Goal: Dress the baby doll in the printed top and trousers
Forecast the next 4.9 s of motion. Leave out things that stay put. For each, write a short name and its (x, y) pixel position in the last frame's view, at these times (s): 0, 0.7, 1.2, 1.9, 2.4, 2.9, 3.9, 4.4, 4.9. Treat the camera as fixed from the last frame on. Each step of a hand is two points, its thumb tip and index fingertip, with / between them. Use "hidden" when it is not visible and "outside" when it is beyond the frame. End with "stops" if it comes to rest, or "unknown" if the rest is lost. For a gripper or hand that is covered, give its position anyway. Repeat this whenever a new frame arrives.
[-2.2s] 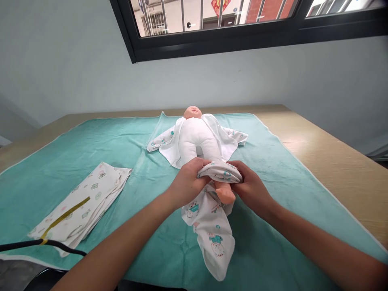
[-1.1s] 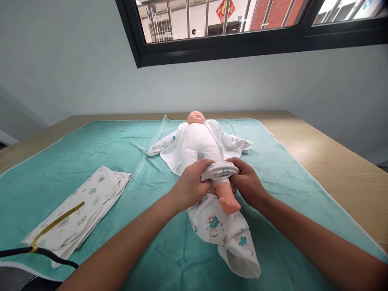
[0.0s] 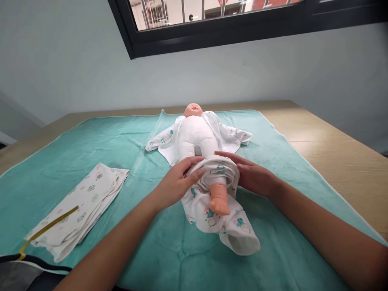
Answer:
white printed baby trousers: (213, 202) (213, 200) (209, 196) (206, 198) (198, 196) (193, 192) (191, 188) (202, 194) (206, 188)
left hand: (205, 168)/(209, 159) (202, 152)/(202, 154) (198, 199)/(189, 178) (193, 172)/(191, 162) (194, 151)/(193, 146) (183, 199)/(182, 156) (188, 188)/(180, 167) (177, 176)/(179, 169) (184, 168)/(186, 158)
right hand: (234, 167)/(218, 154) (225, 174)/(221, 171) (230, 164)/(233, 165) (229, 239)/(222, 243) (211, 211)/(205, 212) (202, 201)/(206, 195) (209, 182)/(190, 172) (245, 176)/(237, 176) (268, 191)/(263, 185)

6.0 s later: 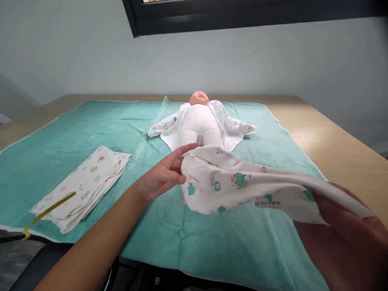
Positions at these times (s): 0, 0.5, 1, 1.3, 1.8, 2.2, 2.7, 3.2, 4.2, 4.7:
white printed baby trousers: (233, 182) (226, 192) (221, 175) (223, 176) (220, 174) (228, 178) (220, 178) (218, 177) (214, 172) (211, 177)
left hand: (190, 182)/(200, 145) (197, 149)/(204, 141) (209, 186)/(210, 144) (205, 166)/(211, 149) (206, 165)/(210, 148) (202, 161)/(208, 157) (199, 149)/(207, 152) (206, 162)/(209, 153) (204, 158)/(205, 150) (202, 152)/(205, 151)
right hand: (306, 194)/(299, 190) (295, 187)/(302, 203) (242, 212)/(233, 183) (243, 191)/(243, 169) (247, 182)/(249, 165) (258, 188)/(261, 174) (250, 180)/(248, 169) (239, 194)/(243, 172) (245, 190)/(245, 176) (236, 198)/(238, 172)

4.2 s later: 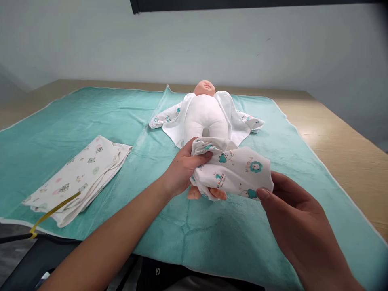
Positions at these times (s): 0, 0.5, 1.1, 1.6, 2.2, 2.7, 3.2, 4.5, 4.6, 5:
white printed baby trousers: (224, 168) (220, 174) (219, 180) (217, 173) (211, 165) (216, 179) (217, 192) (223, 193) (222, 192) (219, 202)
left hand: (215, 153)/(214, 144) (213, 146)/(214, 145) (223, 173)/(223, 150) (229, 185)/(227, 146) (209, 175)/(214, 153) (217, 198)/(211, 174) (220, 204)/(213, 187) (207, 207)/(214, 193) (202, 205)/(212, 192) (194, 211)/(202, 204)
right hand: (259, 189)/(258, 174) (248, 196)/(254, 170) (232, 184)/(228, 153) (218, 167)/(208, 142) (216, 165)/(203, 150) (220, 168)/(203, 163) (209, 183)/(204, 181) (193, 183)/(190, 183) (188, 181)/(191, 181) (198, 174)/(201, 175)

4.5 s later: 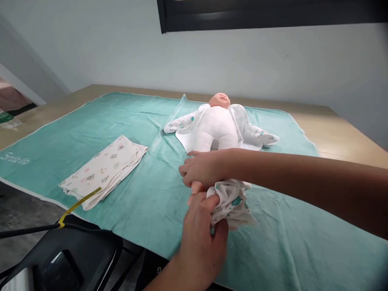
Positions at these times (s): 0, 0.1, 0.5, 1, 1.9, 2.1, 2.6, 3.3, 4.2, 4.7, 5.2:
white printed baby trousers: (230, 200) (229, 199) (226, 207) (209, 201) (206, 191) (204, 187) (208, 188) (205, 185) (206, 185) (202, 185) (206, 182)
left hand: (214, 212)/(222, 199) (209, 209)/(220, 198) (202, 213)/(210, 207) (190, 192)/(193, 177) (185, 201)/(180, 180) (185, 199)/(177, 180) (187, 194)/(191, 185) (187, 198)/(185, 189) (190, 190)/(188, 194) (193, 191)/(192, 193) (192, 185)/(194, 189)
right hand: (201, 188)/(198, 188) (197, 185)/(200, 185) (208, 179)/(210, 181) (208, 181)/(209, 184) (198, 182)/(199, 180) (197, 182)/(198, 181) (199, 190)/(199, 186) (196, 185)/(196, 184) (203, 183)/(204, 185) (201, 194)/(201, 187) (202, 178)/(200, 174)

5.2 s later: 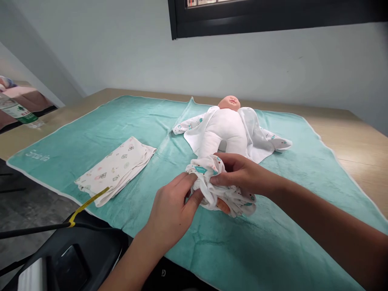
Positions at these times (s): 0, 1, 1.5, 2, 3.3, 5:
white printed baby trousers: (215, 186) (215, 189) (213, 181) (215, 177) (218, 178) (222, 180)
left hand: (200, 189)/(202, 192) (202, 196)/(195, 189) (199, 197)/(198, 186) (213, 190)/(206, 175) (210, 185)/(198, 187) (197, 184)/(194, 189)
right hand: (211, 182)/(209, 178) (212, 182)/(217, 187) (219, 161)/(212, 158) (215, 158)/(209, 155) (209, 170)/(210, 173) (244, 160)/(239, 167)

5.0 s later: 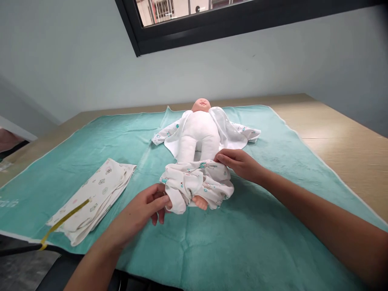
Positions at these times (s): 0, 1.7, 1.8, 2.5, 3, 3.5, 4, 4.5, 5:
white printed baby trousers: (198, 184) (195, 169) (195, 167) (200, 159) (204, 165) (209, 170) (209, 170) (209, 175) (206, 165)
baby doll: (200, 132) (200, 132) (200, 132) (203, 120) stops
right hand: (215, 160)/(214, 167) (222, 147)/(225, 147) (224, 143)/(227, 145) (226, 126)/(228, 128) (225, 129)/(226, 130) (222, 132)/(230, 131) (225, 129)/(222, 127) (220, 138)/(223, 138) (219, 122)/(227, 124)

